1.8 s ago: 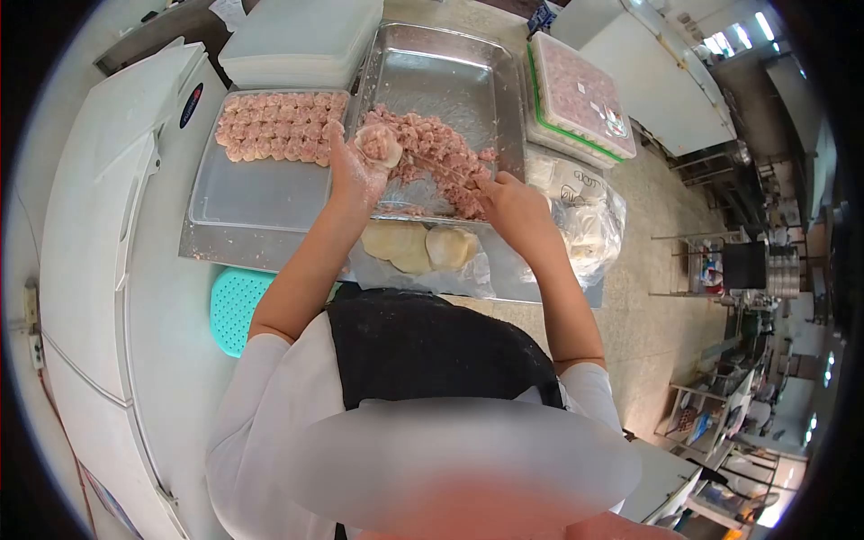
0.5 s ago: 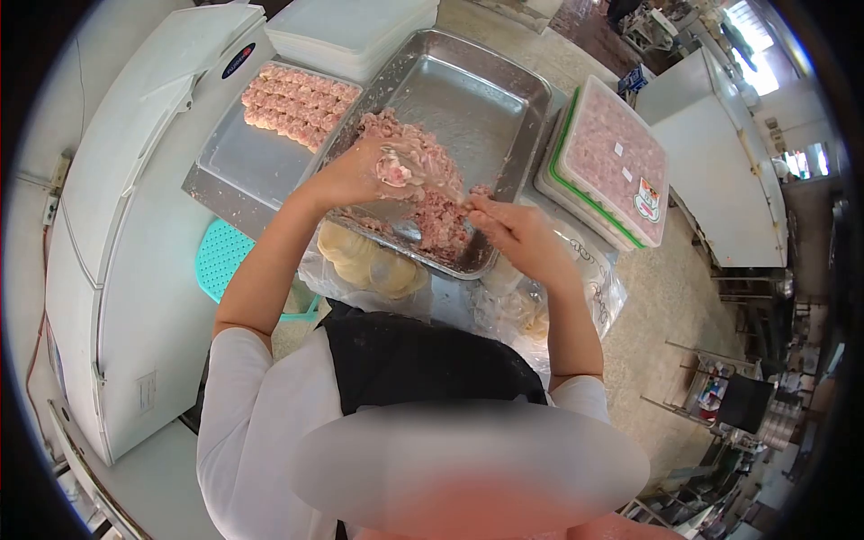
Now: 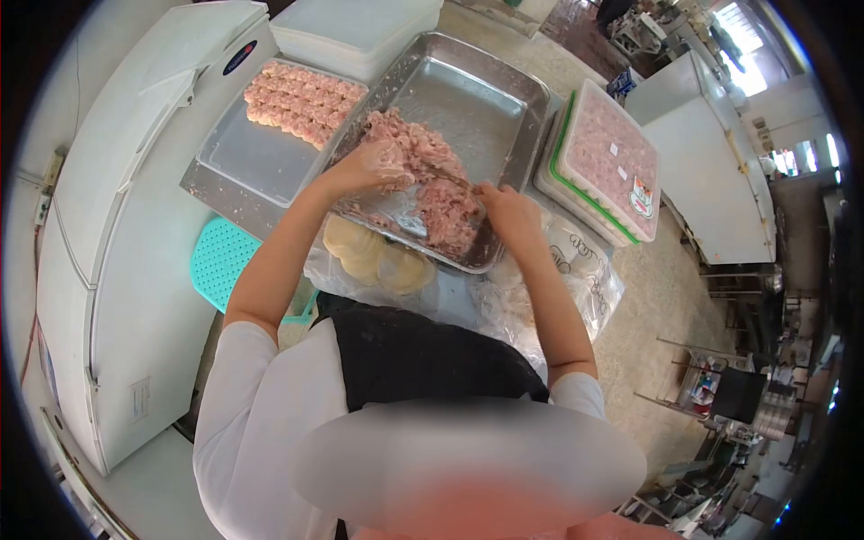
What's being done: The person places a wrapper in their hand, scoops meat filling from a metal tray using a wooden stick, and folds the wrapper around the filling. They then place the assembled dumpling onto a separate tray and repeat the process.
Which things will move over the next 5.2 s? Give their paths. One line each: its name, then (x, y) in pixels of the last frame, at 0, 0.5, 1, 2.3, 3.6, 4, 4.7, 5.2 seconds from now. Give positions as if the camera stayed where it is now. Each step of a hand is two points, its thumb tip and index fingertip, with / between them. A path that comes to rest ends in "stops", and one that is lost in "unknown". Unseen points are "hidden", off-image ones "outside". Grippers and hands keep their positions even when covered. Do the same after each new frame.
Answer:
wooden spreading stick: (452, 180) (394, 169) (298, 141) (390, 232) (422, 234) (378, 220) (411, 174) (438, 183)
meat dumpling in round wrapper: (389, 159) (349, 151) (265, 123) (235, 119) (244, 108) stops
meat dumpling in round wrapper: hidden hidden hidden hidden (346, 227) (333, 227) (369, 138) (390, 161)
left hand: (402, 189)/(405, 161) (347, 185)/(366, 148) (262, 142)/(284, 115) (237, 120)/(239, 96) (334, 233)/(333, 230) (338, 236)/(335, 235) (359, 116)/(382, 107) (355, 130)/(400, 136)
right hand: (485, 199)/(486, 190) (418, 205)/(424, 187) (318, 184)/(330, 169) (385, 252)/(401, 244) (442, 252)/(447, 252) (399, 231)/(407, 238) (416, 188)/(398, 187) (459, 228)/(461, 210)

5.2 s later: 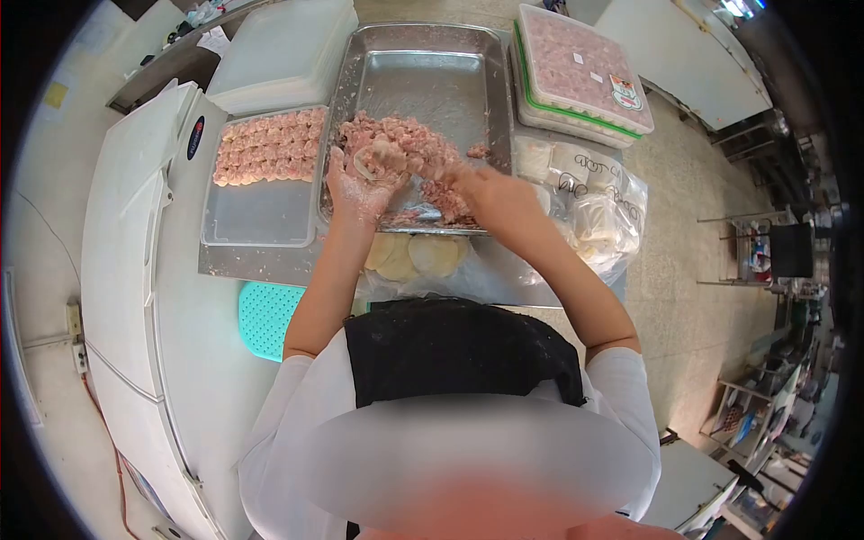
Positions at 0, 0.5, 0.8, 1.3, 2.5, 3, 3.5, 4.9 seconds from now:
wooden spreading stick: (429, 162) (458, 118) (456, 145) (426, 153) (316, 207) (443, 255) (390, 241) (424, 239)
meat dumpling in round wrapper: (377, 162) (386, 125) (395, 145) (375, 149) (250, 197) (309, 185) stops
left hand: (332, 150)/(375, 136) (385, 119)/(387, 102) (424, 153)/(412, 104) (398, 163)/(386, 153) (259, 223)/(258, 191) (310, 198)/(297, 168) (299, 192)/(290, 162) (360, 264)/(368, 248)
right hand: (468, 195)/(462, 177) (503, 143)/(495, 150) (499, 156)/(486, 167) (470, 163)/(461, 151) (338, 239)/(338, 216) (443, 301)/(441, 291) (394, 280)/(393, 274) (427, 264)/(428, 255)

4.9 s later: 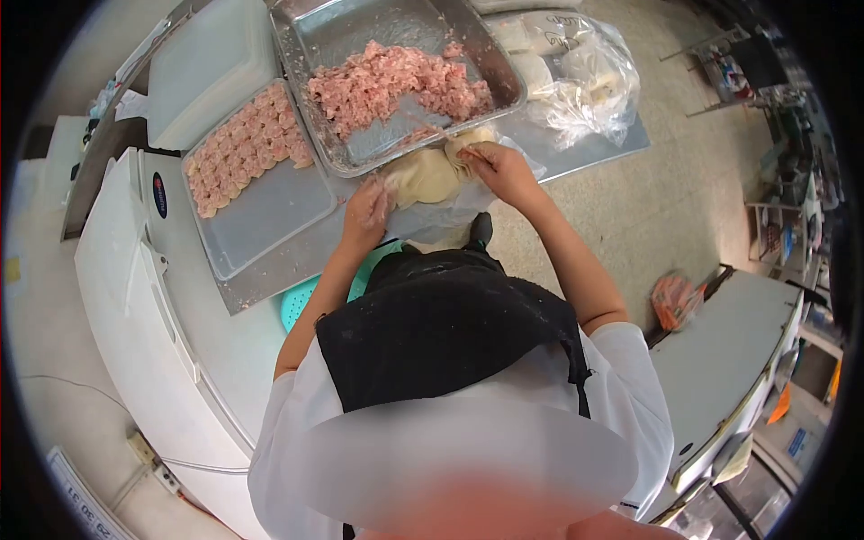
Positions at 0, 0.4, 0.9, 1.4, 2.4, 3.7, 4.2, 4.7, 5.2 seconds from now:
wooden spreading stick: (454, 140) (431, 106) (448, 143) (431, 147) (405, 26) (366, 89) (429, 40) (423, 59) (428, 81)
meat dumpling in round wrapper: hidden hidden (391, 181) (383, 178) (316, 109) (303, 112) (304, 111) (311, 106) (318, 87)
left hand: (400, 197)/(399, 178) (419, 185)/(419, 169) (394, 180)/(386, 169) (390, 185)/(386, 167) (309, 108)/(305, 105) (310, 114)/(285, 113) (310, 118)/(287, 112) (309, 113)/(292, 105) (322, 96)/(303, 79)
right hand: (469, 162)/(464, 155) (443, 140)/(451, 139) (462, 166)/(459, 150) (447, 180)/(453, 164) (442, 29)/(453, 29) (379, 67)/(383, 64) (454, 24)/(463, 24) (461, 47)/(476, 46) (463, 74)/(477, 75)

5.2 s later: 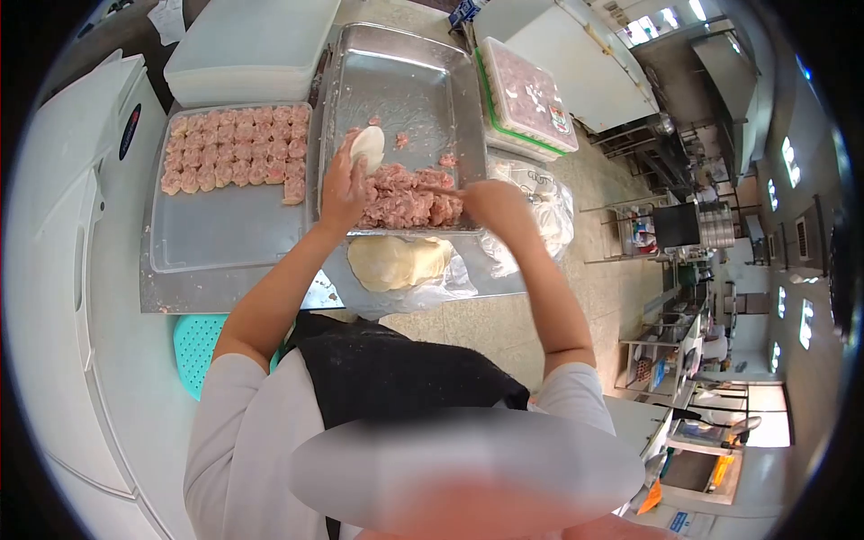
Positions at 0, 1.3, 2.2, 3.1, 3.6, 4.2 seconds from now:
wooden spreading stick: (440, 190) (475, 199) (447, 194) (464, 190) (435, 199) (424, 116)
meat dumpling in round wrapper: (367, 147) (355, 150) (355, 149) (356, 149) (355, 150) (334, 140)
left hand: (367, 158)/(358, 131) (353, 164)/(356, 136) (350, 166)/(356, 134) (349, 166)/(351, 136) (349, 163)/(352, 134) (337, 149)/(315, 130)
right hand: (470, 199)/(478, 204) (502, 195)/(505, 199) (474, 210)/(475, 215) (477, 212)/(481, 216) (458, 214)/(458, 217) (447, 134)/(443, 135)

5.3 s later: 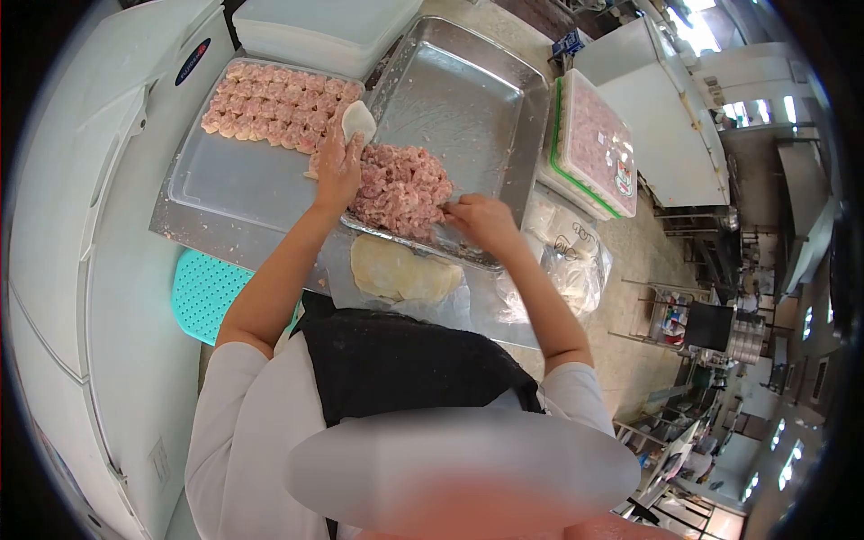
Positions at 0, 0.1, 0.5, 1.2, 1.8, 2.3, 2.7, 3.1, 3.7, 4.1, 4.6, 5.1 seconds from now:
wooden spreading stick: (443, 207) (437, 207) (449, 192) (476, 221) (446, 172) (466, 231) (464, 249) (470, 241) (427, 174) (393, 228) (406, 203) (417, 211)
right hand: (447, 223)/(452, 214) (438, 223)/(443, 215) (448, 197)/(450, 197) (499, 225)/(511, 229) (456, 190)/(458, 193) (496, 247)/(497, 250) (487, 261)/(490, 263) (493, 253)/(494, 256) (459, 186)/(462, 193) (425, 241)/(427, 245) (433, 222)/(433, 221) (432, 224)/(433, 232)

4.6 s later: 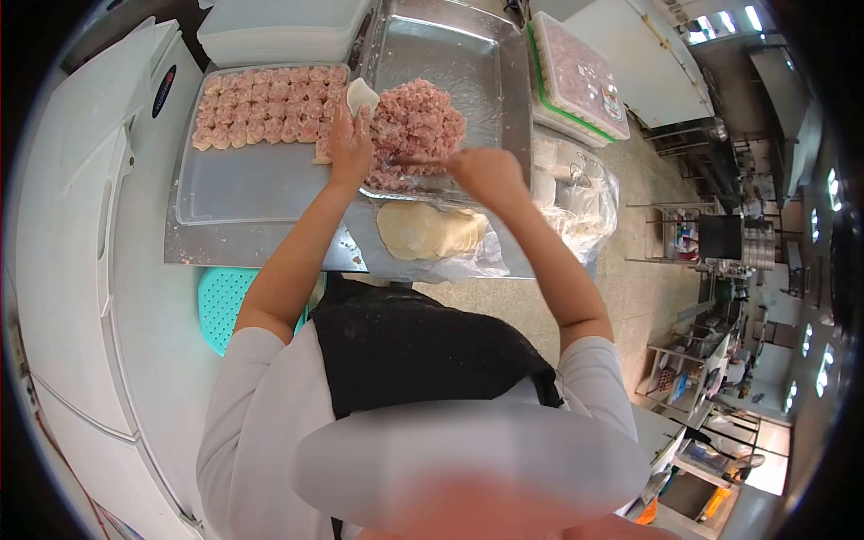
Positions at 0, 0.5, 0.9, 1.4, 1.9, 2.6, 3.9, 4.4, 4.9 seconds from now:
wooden spreading stick: (421, 163) (435, 168) (470, 160) (477, 138) (499, 121) (482, 125) (385, 154) (506, 221) (469, 170)
meat dumpling in round wrapper: (362, 99) (354, 103) (362, 105) (425, 133) (441, 111) (403, 128) (254, 161) (308, 156) (322, 153)
left hand: (366, 108)/(349, 89) (357, 106)/(342, 93) (357, 99)/(351, 89) (385, 108)/(431, 92) (432, 89)/(432, 81) (421, 142)/(411, 129) (270, 189)/(265, 158) (315, 169)/(298, 130) (328, 179)/(324, 147)
right hand: (452, 175)/(451, 175) (454, 177)/(455, 185) (486, 166)/(479, 177) (509, 162)/(505, 156) (523, 143)/(509, 134) (516, 144)/(508, 130) (430, 198)/(427, 177) (513, 265)/(506, 253) (508, 182)/(517, 189)

